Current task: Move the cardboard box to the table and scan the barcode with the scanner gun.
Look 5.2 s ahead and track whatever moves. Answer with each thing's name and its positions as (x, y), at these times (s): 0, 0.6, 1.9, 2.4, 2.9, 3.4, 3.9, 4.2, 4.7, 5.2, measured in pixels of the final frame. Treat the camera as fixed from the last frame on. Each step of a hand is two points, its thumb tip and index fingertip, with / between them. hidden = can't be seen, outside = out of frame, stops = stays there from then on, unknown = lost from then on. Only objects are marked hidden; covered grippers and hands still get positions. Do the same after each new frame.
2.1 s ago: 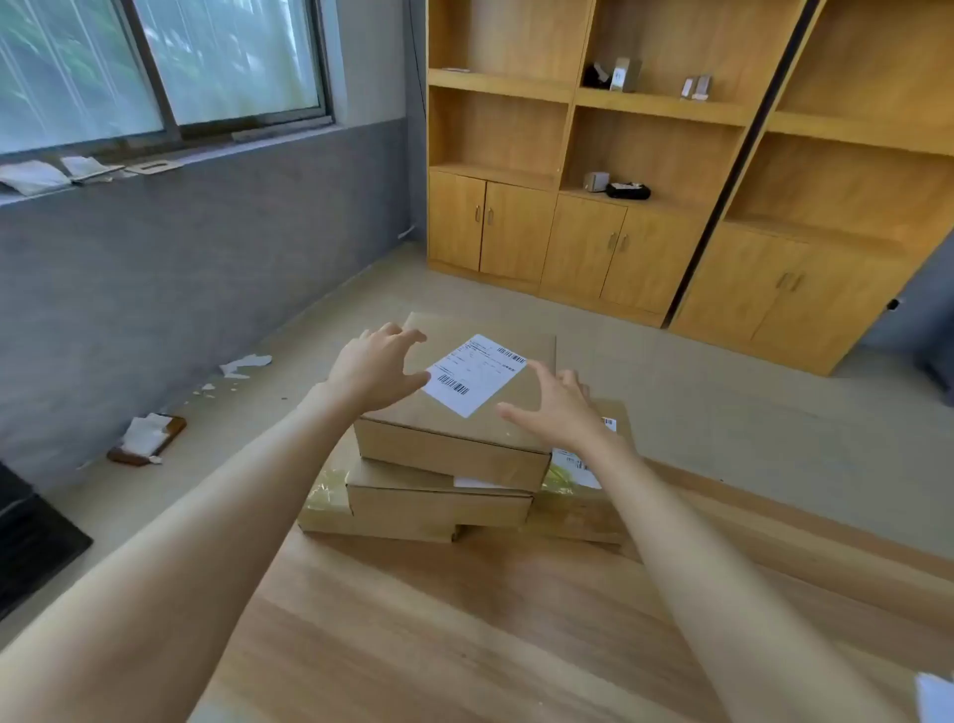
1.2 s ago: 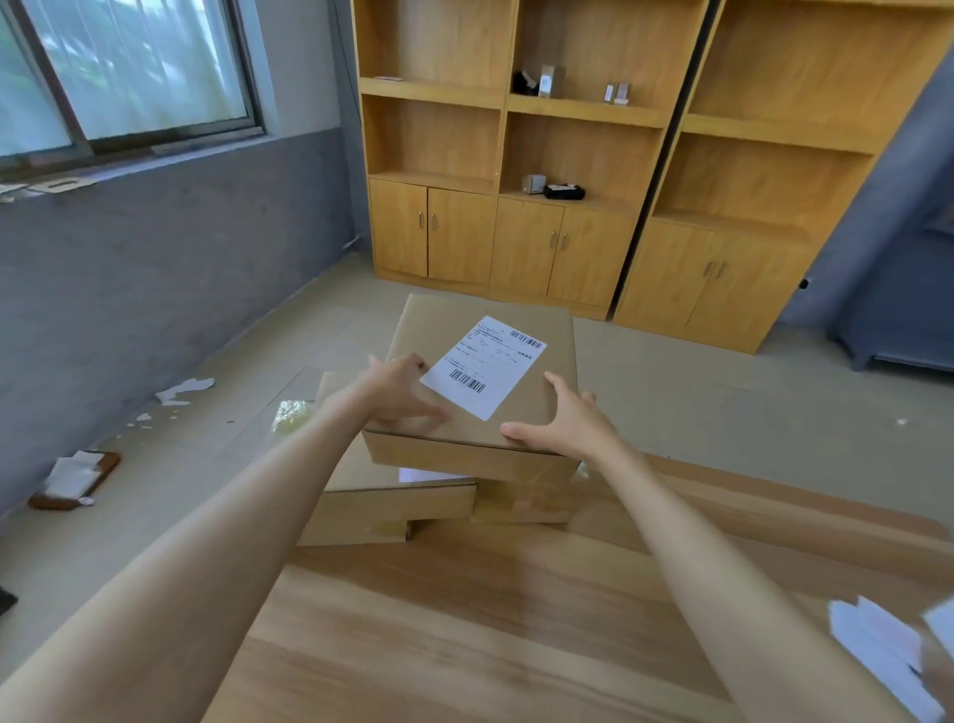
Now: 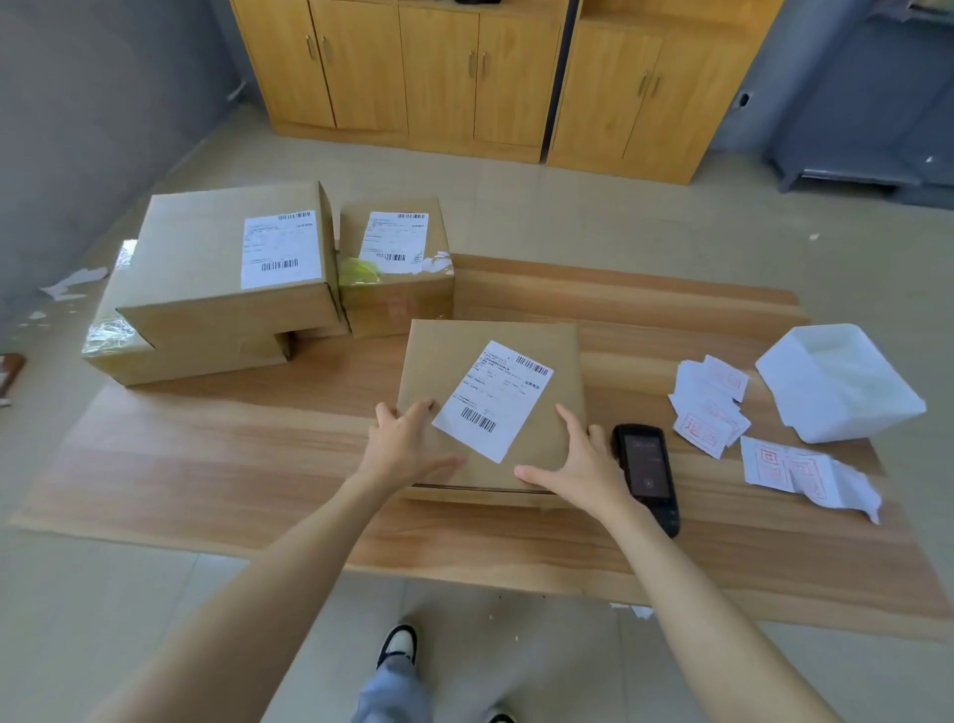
black handheld barcode scanner: (647, 477) (636, 468) (595, 414) (510, 510) (494, 591) (525, 547) (649, 464) (631, 484) stops
left hand: (465, 460)/(435, 405) (463, 454)/(432, 398) (464, 460)/(429, 398) (462, 468)/(425, 402) (453, 481)/(421, 412) (457, 490)/(418, 416) (462, 477)/(419, 406) (462, 474)/(420, 404) stops
right hand: (514, 470)/(558, 402) (604, 437)/(637, 423) (583, 436)/(565, 428) (482, 518)/(477, 514) (458, 592)/(458, 580) (485, 577)/(497, 535) (616, 479)/(641, 467) (604, 504)/(630, 491) (598, 521)/(628, 501) (602, 519)/(643, 499)

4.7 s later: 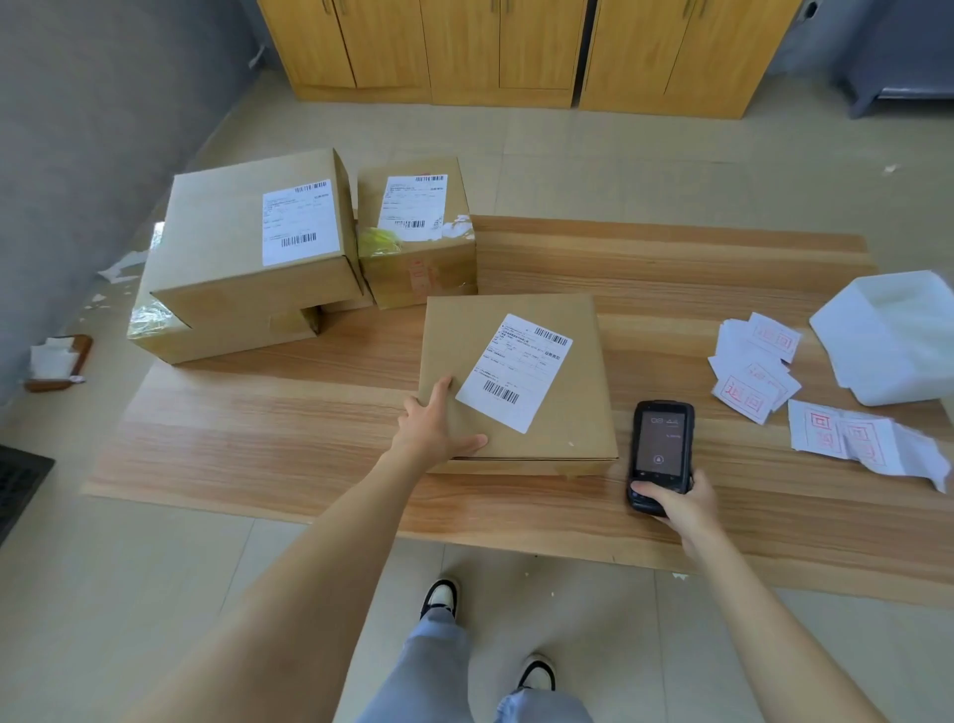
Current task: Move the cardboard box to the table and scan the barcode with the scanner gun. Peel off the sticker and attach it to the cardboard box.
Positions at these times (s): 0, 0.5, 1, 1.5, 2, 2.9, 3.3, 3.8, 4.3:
black handheld barcode scanner: (660, 456) (663, 456) (692, 444) stops
white sticker with red characters: (923, 456) (923, 456) (923, 456) (923, 456) (923, 456) (909, 440) (915, 423) (942, 396) (916, 313)
left hand: (487, 438)/(446, 375) (490, 438)/(451, 378) (566, 393)/(545, 319) (799, 380)/(761, 313) (900, 396)/(860, 344) (895, 445)/(865, 417) (927, 436)/(898, 407) outside/(930, 391) (905, 338)/(912, 332)
right hand: (629, 489)/(661, 469) (634, 487)/(678, 466) (725, 459)/(769, 453) (914, 421)/(933, 407) (930, 418)/(930, 408) (925, 451)/(892, 424) outside/(933, 409) (946, 383)/(948, 391) (903, 322)/(911, 317)

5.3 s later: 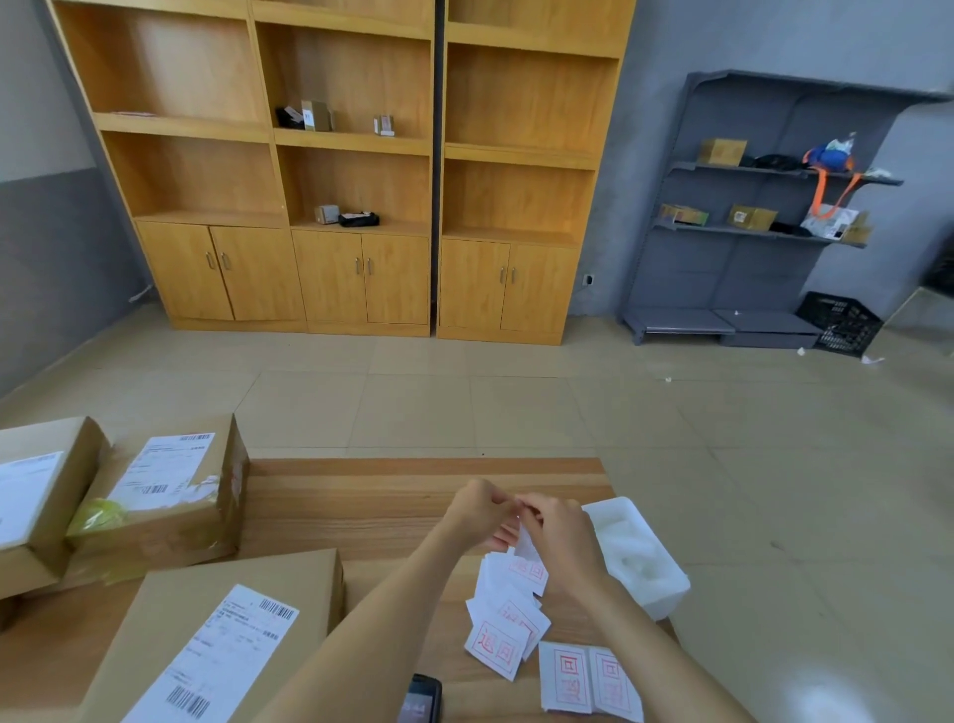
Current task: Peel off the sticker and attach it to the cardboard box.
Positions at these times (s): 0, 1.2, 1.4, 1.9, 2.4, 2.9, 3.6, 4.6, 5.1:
white sticker with red characters: (523, 534) (514, 531) (514, 531) (516, 534) (514, 532) (509, 531) (497, 531) (479, 532) (470, 539)
white sticker backing paper: hidden hidden hidden hidden hidden (526, 526) (529, 534) (533, 532) (546, 529)
left hand: (512, 504)/(516, 522) (502, 517)/(511, 533) (503, 519)/(513, 534) (498, 516)/(510, 532) (492, 514)/(503, 529) (485, 515)/(497, 532) (466, 521)/(482, 538) (447, 525)/(464, 538) (428, 525)/(441, 537)
right hand: (524, 503)/(510, 507) (514, 517)/(503, 522) (518, 516)/(506, 518) (531, 514)/(511, 520) (533, 517)/(521, 524) (543, 515)/(530, 522) (550, 517)/(538, 522) (561, 513)/(549, 519) (576, 513)/(564, 516)

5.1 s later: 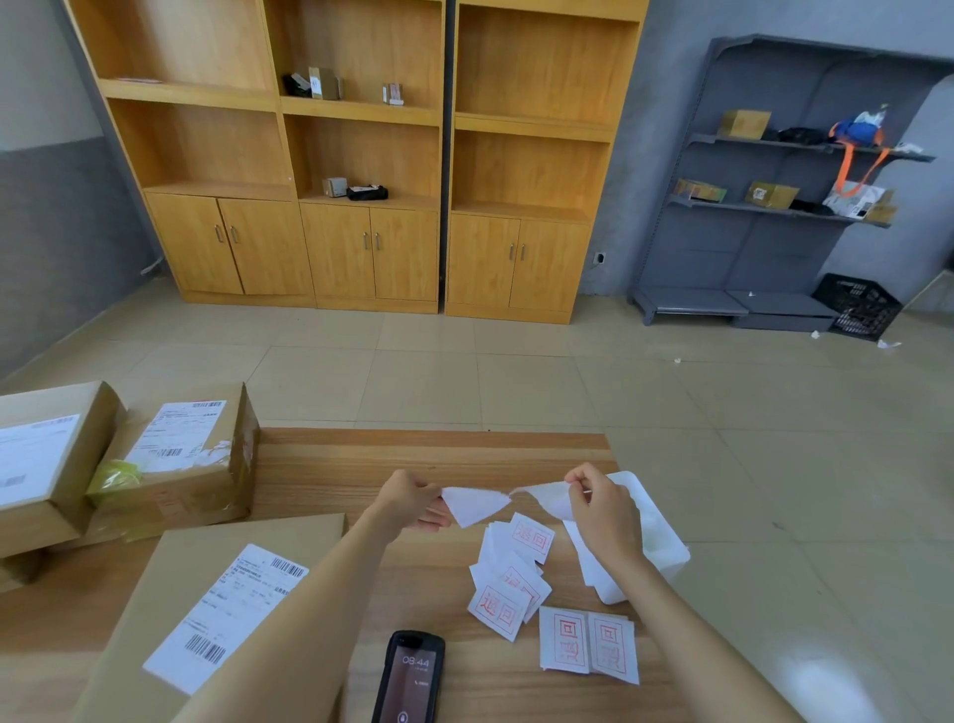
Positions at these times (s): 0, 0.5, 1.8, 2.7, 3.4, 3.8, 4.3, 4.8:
white sticker with red characters: (474, 505) (464, 520) (423, 530) (348, 552) (316, 662) (287, 627) (278, 641) (271, 662)
white sticker backing paper: (549, 498) (560, 535) (558, 576) stops
left hand: (433, 492)/(446, 503) (430, 497)/(441, 508) (428, 499)/(431, 514) (342, 578)/(307, 571) (306, 619)/(291, 600) (261, 619)/(254, 626) (237, 660)/(231, 671) (226, 673)/(224, 686)
right hand: (579, 483)/(567, 486) (592, 518)/(583, 520) (428, 507)/(429, 513) (368, 547)/(360, 534) (305, 625)/(289, 605) (278, 627)/(287, 591) (298, 647)/(304, 601) (288, 653)/(285, 618)

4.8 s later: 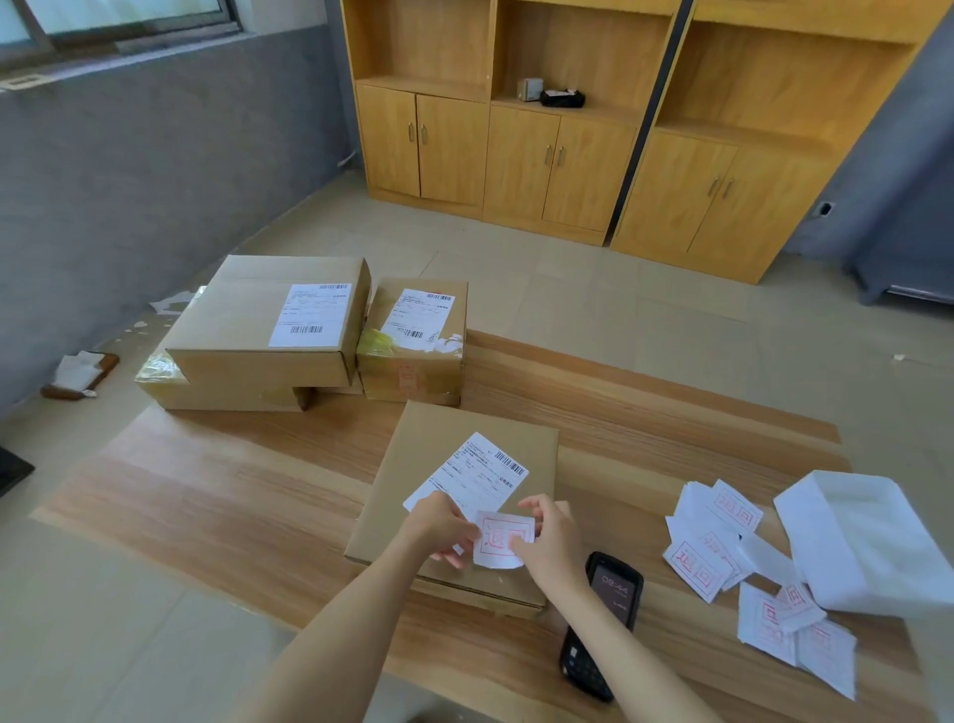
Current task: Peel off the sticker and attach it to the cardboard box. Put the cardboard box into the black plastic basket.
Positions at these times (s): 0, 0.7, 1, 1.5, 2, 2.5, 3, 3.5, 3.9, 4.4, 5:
flat cardboard box with slanted shipping label: (459, 499) (459, 499) (459, 499) (459, 499) (459, 499) (459, 499) (459, 499) (452, 493) (387, 497) (184, 638) outside
white sticker with red characters: (504, 540) (494, 541) (490, 546) (497, 543) (499, 542) (502, 543) (500, 542) (491, 538) (447, 528) (277, 626) outside
left hand: (469, 535)/(471, 545) (478, 520)/(472, 511) (483, 555)/(496, 516) (476, 545)/(484, 501) (464, 543)/(473, 498) (482, 565)/(485, 514) (443, 532)/(423, 480) (421, 546)/(369, 480) (379, 576)/(277, 539) outside outside
right hand: (517, 537)/(516, 507) (510, 526)/(514, 486) (495, 563)/(504, 510) (510, 552)/(523, 507) (526, 552)/(538, 507) (499, 571)/(511, 534) (511, 547)/(535, 508) (469, 558)/(531, 492) (433, 562)/(474, 459) (272, 679)/(284, 523) outside

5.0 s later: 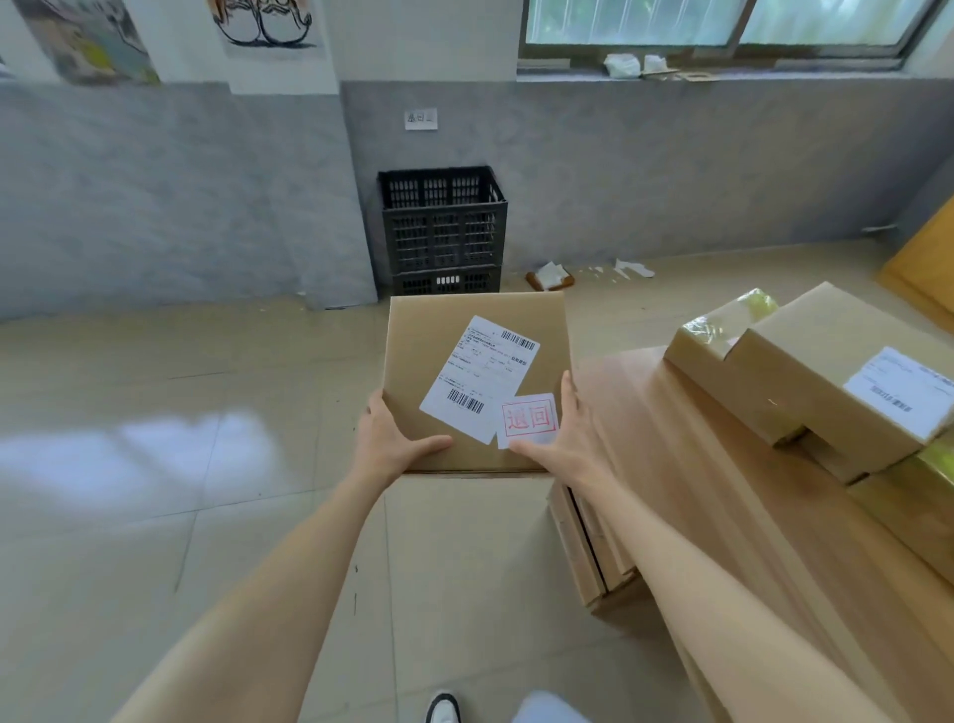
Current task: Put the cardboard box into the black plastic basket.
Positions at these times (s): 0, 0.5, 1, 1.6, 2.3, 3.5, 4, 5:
flat cardboard box with slanted shipping label: (477, 383) (455, 294) (444, 194) (419, 156) (418, 136) (417, 169) (419, 197) (419, 225)
white sticker with red characters: (528, 420) (494, 321) (477, 214) (447, 172) (441, 150) (435, 181) (436, 208) (434, 236)
left hand: (452, 437)/(384, 388) (436, 337)/(381, 307) (429, 229)/(380, 214) (406, 183)/(368, 173) (407, 157)/(374, 147) (408, 189)/(385, 182) (410, 215)/(389, 209) (403, 237)/(393, 233)
right hand: (505, 442)/(569, 368) (478, 338)/(528, 287) (467, 229)/(499, 188) (438, 183)/(468, 153) (433, 157)/(459, 136) (430, 182)/(446, 166) (431, 208)/(446, 194) (434, 238)/(445, 223)

